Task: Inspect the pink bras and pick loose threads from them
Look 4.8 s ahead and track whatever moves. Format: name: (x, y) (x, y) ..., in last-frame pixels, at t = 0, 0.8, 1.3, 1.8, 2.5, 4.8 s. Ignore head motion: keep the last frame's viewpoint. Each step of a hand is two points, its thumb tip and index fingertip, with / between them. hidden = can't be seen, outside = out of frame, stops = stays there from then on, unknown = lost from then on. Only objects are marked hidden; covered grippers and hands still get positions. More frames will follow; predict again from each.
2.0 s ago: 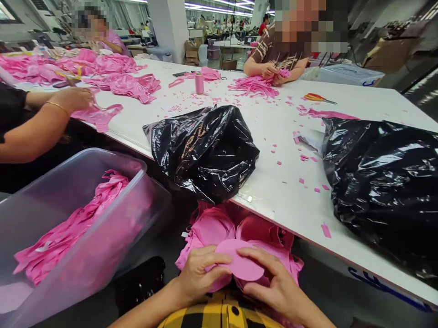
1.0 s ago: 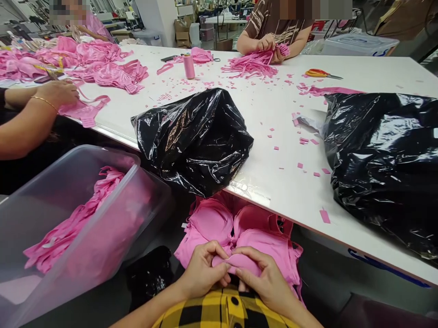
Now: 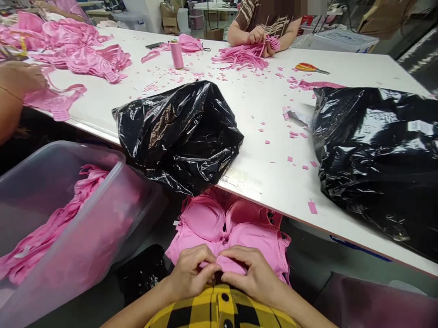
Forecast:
pink oval foam pad: (227, 265) (273, 231) (265, 266) (277, 239) hidden hidden
pink padded bra: (227, 242) (240, 251) (241, 255) (244, 255) (242, 255) (234, 255)
left hand: (217, 263)/(216, 269) (237, 248)/(246, 234) (237, 244)/(248, 246) unknown
right hand: (222, 277)/(216, 262) (289, 238)/(279, 233) (280, 276)/(269, 271) (293, 248)/(284, 243) (287, 239)/(275, 233) (268, 232)/(258, 228)

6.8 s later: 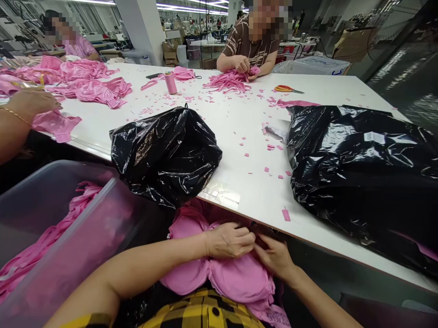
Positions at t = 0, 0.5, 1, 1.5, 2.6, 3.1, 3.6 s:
left hand: (247, 245)/(247, 243) (240, 236)/(245, 236) (238, 236)/(245, 237) (246, 240)/(251, 238) unknown
right hand: (253, 239)/(245, 232) (255, 240)/(246, 235) (252, 239)/(248, 238) (257, 240)/(248, 237) (249, 244)/(244, 241) (246, 243)/(238, 241) (247, 239)/(241, 237)

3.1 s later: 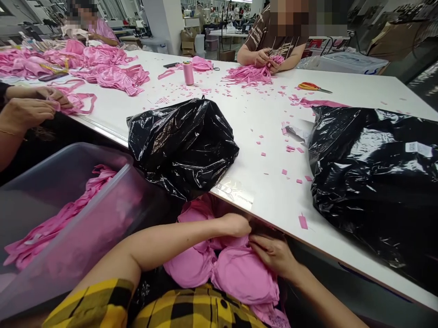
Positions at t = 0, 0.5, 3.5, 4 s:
left hand: (248, 227)/(245, 229) (247, 224)/(245, 225) (234, 242)/(232, 241) (239, 235)/(236, 234)
right hand: (254, 244)/(246, 241) (256, 240)/(249, 238) (263, 238)/(257, 236) (265, 243)/(260, 241)

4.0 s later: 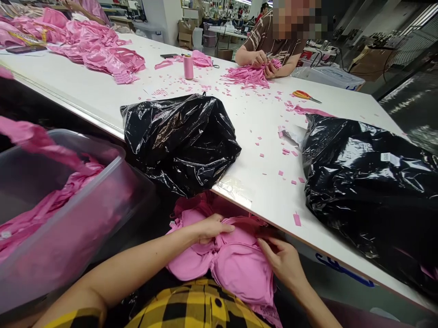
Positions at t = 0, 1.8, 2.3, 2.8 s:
right hand: (260, 239)/(255, 237) (262, 241)/(264, 243) unknown

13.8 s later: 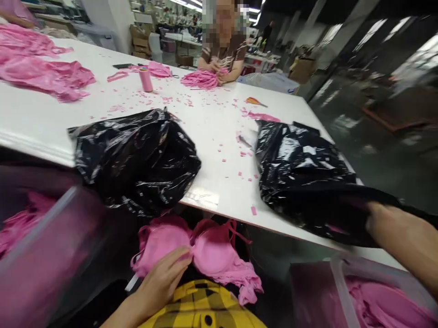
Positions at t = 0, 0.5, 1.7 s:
pink oval foam pad: hidden (236, 261) (203, 257)
left hand: (182, 270)/(193, 262) (238, 256)/(241, 251) (206, 260)/(207, 249)
right hand: (369, 213)/(353, 208) (245, 253)/(235, 238) (206, 253)/(210, 236)

